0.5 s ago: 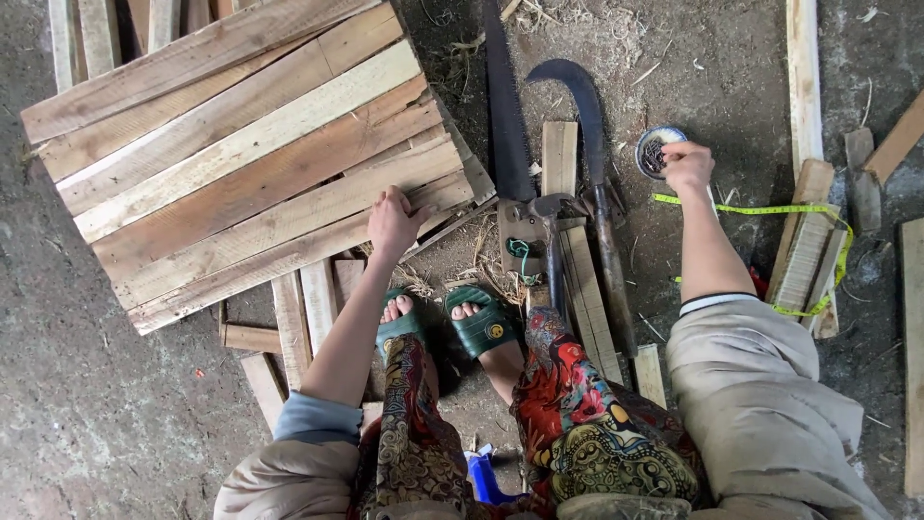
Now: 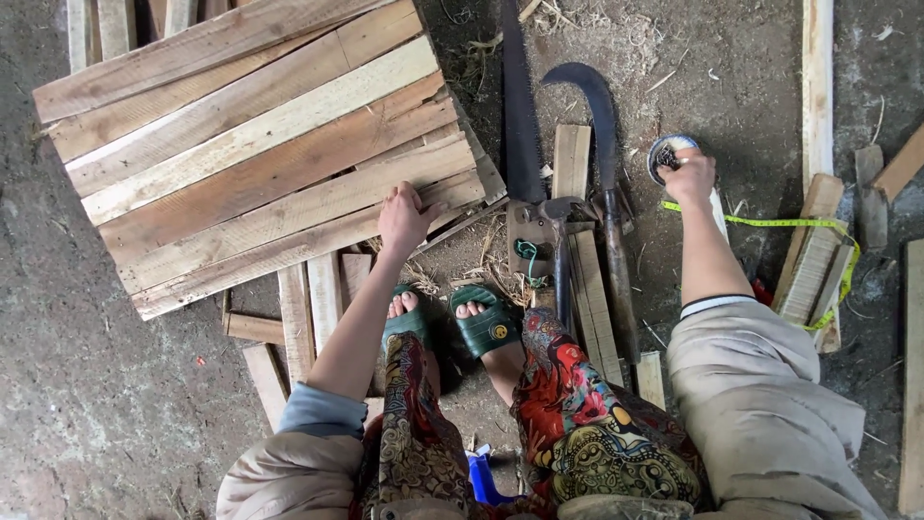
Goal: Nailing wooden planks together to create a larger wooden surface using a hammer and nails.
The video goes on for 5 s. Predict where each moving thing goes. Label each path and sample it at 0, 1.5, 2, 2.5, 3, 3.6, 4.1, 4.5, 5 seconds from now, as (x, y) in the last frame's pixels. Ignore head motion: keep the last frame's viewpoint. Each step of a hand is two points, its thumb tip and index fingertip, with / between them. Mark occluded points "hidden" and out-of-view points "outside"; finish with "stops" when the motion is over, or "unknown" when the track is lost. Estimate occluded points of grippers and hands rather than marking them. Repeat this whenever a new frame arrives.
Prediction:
small metal nail: hidden hidden (544, 137) (492, 157) hidden hidden hidden hidden hidden
right hand: (662, 168)/(674, 156) (684, 149)/(689, 145) (547, 138)/(544, 105) (491, 161)/(493, 133) (590, 153)/(593, 147) (673, 160)/(674, 154) (669, 158)/(671, 152) (670, 125)/(674, 112) (505, 162)/(507, 153)

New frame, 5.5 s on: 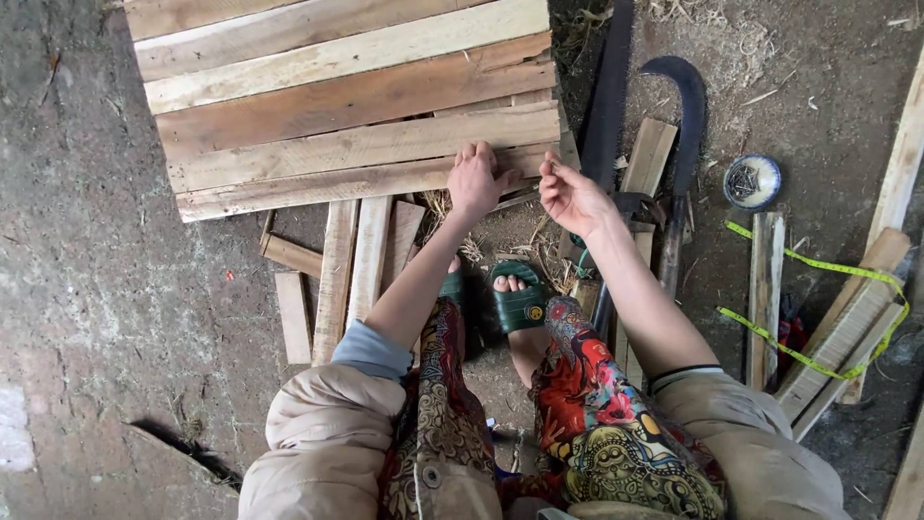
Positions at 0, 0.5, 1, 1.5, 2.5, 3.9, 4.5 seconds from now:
small metal nail: (549, 162) (541, 171) (574, 158) (555, 147) (551, 142) (556, 171) hidden
left hand: (513, 177)/(489, 167) (514, 178)/(490, 167) (516, 176)/(492, 166) (513, 174)/(519, 161) (522, 174)/(516, 162) (470, 235)/(468, 230) (344, 420)/(342, 408)
right hand: (554, 165)/(547, 151) (550, 175)/(545, 144) (574, 163)/(588, 129) (555, 166)/(551, 145) (554, 165)/(548, 152) (553, 191)/(552, 182) (707, 438)/(678, 409)

